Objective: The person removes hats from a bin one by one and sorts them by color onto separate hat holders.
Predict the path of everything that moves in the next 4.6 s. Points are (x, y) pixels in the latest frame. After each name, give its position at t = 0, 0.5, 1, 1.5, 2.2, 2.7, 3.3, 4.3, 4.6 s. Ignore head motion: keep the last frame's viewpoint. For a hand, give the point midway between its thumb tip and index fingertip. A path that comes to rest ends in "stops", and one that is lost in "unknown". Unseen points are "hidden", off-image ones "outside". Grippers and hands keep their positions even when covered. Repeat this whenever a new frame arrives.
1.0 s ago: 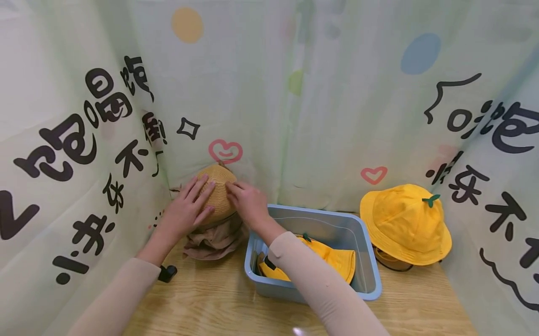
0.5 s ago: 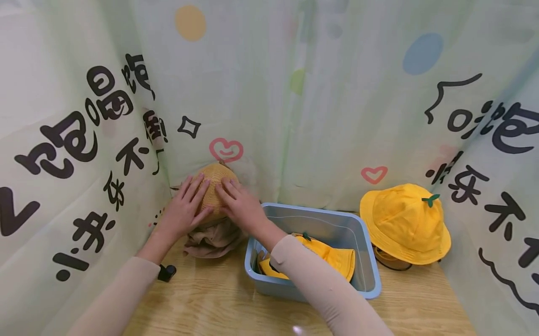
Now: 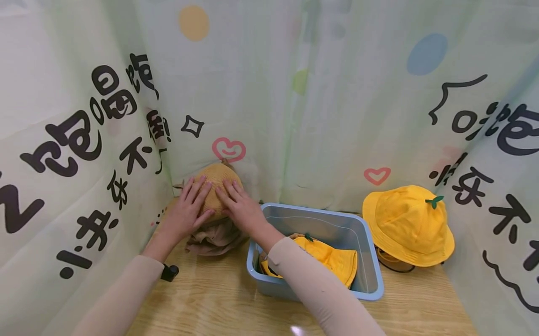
left hand: (220, 197) (221, 197) (224, 191) (224, 192) (244, 206) (256, 228) (266, 244) (281, 256) (280, 255)
right hand: (229, 199) (230, 201) (230, 196) (231, 196) (277, 196) (295, 203) (309, 205) (317, 227) (315, 229)

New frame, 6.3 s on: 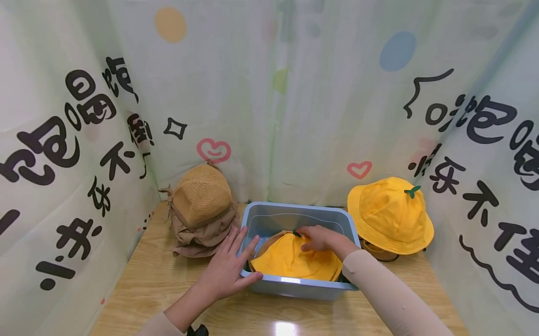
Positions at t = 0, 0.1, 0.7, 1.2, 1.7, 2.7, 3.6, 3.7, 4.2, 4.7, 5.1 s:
yellow bucket hat with green sprout: (297, 259) (297, 259) (298, 258) (299, 257) (302, 251) (311, 216) (328, 200) (333, 198) (353, 190) (370, 189) (383, 189)
right hand: (305, 239) (305, 239) (306, 235) (307, 235) (311, 224) (329, 198) (345, 180) (350, 178) (372, 166) (392, 162) (409, 161)

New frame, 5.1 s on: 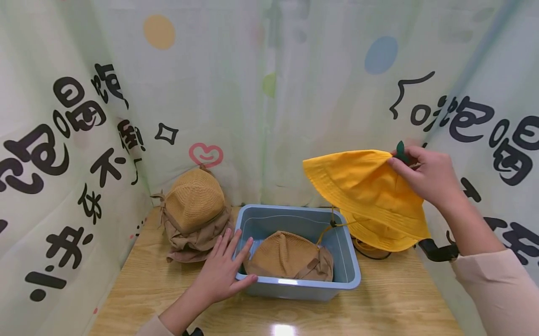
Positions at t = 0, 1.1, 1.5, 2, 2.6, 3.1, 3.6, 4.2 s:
yellow bucket hat with green sprout: (369, 188) (410, 180) (429, 178) (447, 178) (450, 179) (425, 183) (423, 176) (413, 173)
right hand: (395, 161) (449, 150) (470, 149) (488, 145) (490, 148) (462, 155) (456, 151) (442, 146)

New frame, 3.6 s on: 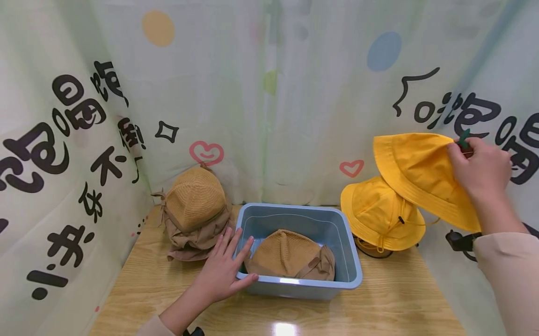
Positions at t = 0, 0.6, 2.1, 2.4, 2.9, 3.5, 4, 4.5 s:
yellow bucket hat with green sprout: (427, 175) (417, 171) (402, 176) (402, 177) (403, 190) (408, 147) (390, 180) (397, 173)
right hand: (461, 149) (446, 144) (423, 148) (425, 152) (424, 158) (448, 112) (418, 155) (430, 146)

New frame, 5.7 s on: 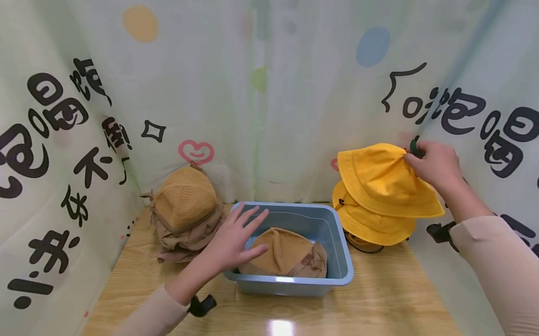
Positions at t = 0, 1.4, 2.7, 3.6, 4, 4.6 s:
yellow bucket hat with green sprout: (387, 180) (387, 182) (388, 186) (378, 196) stops
left hand: (278, 227) (379, 169) (371, 163) (384, 195) (377, 200) (380, 198)
right hand: (413, 157) (411, 159) (429, 166) (401, 188) (395, 195) (386, 190)

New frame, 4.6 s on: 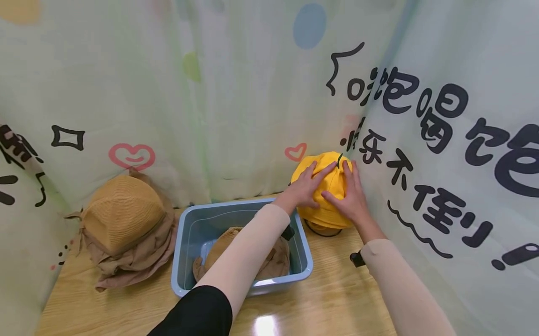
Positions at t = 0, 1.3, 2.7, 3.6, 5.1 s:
left hand: (333, 185) (333, 182) (317, 177) (269, 203) (247, 239)
right hand: (338, 177) (337, 190) (336, 190) (303, 223) (284, 251)

